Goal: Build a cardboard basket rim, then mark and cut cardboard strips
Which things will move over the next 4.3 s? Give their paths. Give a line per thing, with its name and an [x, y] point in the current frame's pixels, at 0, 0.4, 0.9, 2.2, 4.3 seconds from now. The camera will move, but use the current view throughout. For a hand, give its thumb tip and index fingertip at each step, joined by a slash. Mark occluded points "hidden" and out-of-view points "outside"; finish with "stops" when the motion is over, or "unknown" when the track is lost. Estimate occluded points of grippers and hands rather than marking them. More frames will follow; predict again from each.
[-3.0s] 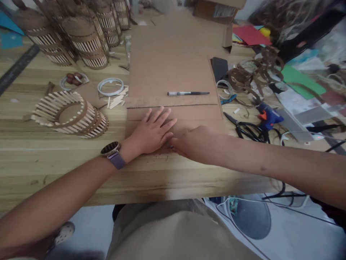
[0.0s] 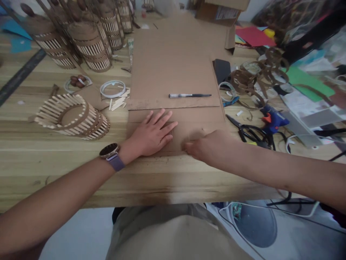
yellow and black utility knife: hidden [234, 138] [189, 150] [205, 149] [204, 149]
left hand: [171, 136]/[175, 123] [172, 136]/[176, 123] [161, 134]/[166, 123] [161, 134]/[167, 123] [164, 135]/[172, 126]

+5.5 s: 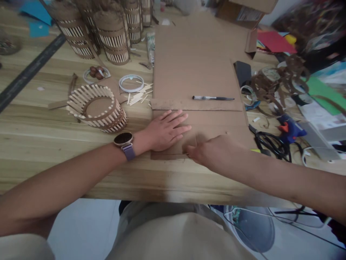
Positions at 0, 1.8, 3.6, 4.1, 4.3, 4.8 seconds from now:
yellow and black utility knife: [219, 152] [218, 152] [194, 151] [209, 152] [214, 153] [228, 154]
right hand: [205, 150]/[196, 153] [201, 150]/[193, 153] [166, 149]/[169, 151] unknown

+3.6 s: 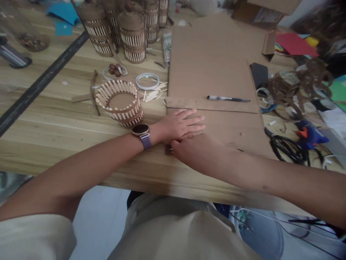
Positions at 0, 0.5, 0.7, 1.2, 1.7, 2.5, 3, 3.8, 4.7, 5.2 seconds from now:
yellow and black utility knife: [208, 149] [223, 152] [229, 153] [242, 155] [235, 154] [293, 167] [250, 181] stops
large brown cardboard sheet: [212, 100] [212, 100] [212, 100] [212, 100] [212, 100] [212, 100] [212, 100] [215, 96] [221, 90] [215, 92]
left hand: [193, 135]/[203, 127] [192, 135]/[203, 128] [193, 135]/[203, 128] [193, 135]/[202, 127] [193, 135]/[202, 127] [191, 135]/[202, 127] [175, 143]/[177, 128] [192, 147]/[173, 129] [191, 152]/[174, 129] [187, 149]/[168, 129]

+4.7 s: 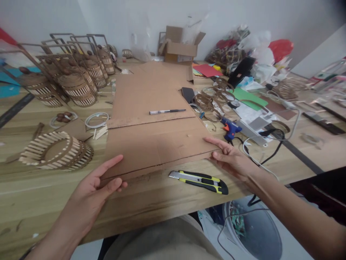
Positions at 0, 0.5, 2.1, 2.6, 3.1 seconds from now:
yellow and black utility knife: [198, 181] [198, 181] [165, 164] [175, 156] [146, 167]
large brown cardboard sheet: [152, 116] [150, 118] [148, 123] stops
left hand: [124, 177]/[120, 158] [124, 175]/[118, 158] [135, 195]/[134, 178] [134, 195]/[132, 178] [128, 195]/[128, 182]
right hand: [211, 154]/[203, 139] [209, 156]/[209, 142] [152, 170]/[145, 171] [158, 163]/[156, 159] [127, 172]/[127, 173]

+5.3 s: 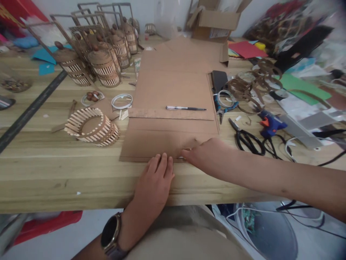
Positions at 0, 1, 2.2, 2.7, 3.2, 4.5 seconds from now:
yellow and black utility knife: [211, 155] [274, 159] [264, 142] [264, 142] [264, 142] [258, 141]
large brown cardboard sheet: [172, 110] [173, 108] [177, 106] [179, 102] [177, 103] [179, 113]
left hand: [170, 171]/[170, 159] [167, 170]/[169, 160] [135, 156]/[130, 150] [137, 160]/[129, 143] [132, 154]/[125, 138] [145, 163]/[166, 157]
right hand: [196, 155]/[187, 156] [253, 156]/[248, 153] [232, 159]/[225, 148] [237, 159]/[227, 141] [234, 154]/[234, 132] [241, 148]/[249, 131]

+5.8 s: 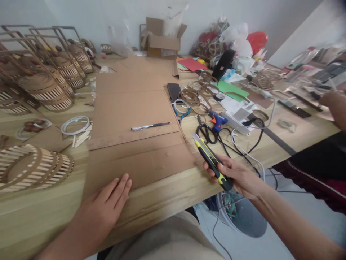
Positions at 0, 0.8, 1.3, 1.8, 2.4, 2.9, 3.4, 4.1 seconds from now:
yellow and black utility knife: [212, 162] [215, 155] [214, 152] [216, 151] [214, 158] [214, 155] [212, 157] [209, 155]
left hand: [113, 200]/[130, 185] [152, 183]/[143, 171] [162, 194]/[167, 165] [161, 185]/[164, 170] [159, 181]/[163, 171] [160, 172]/[165, 165] [163, 175]/[171, 168] [160, 168]/[170, 161]
right hand: [217, 165]/[206, 163] [216, 165]/[213, 153] [222, 157]/[214, 147] [223, 156]/[215, 146] [219, 162]/[206, 154] [218, 158]/[206, 150] [213, 162]/[202, 153] [211, 160]/[202, 150]

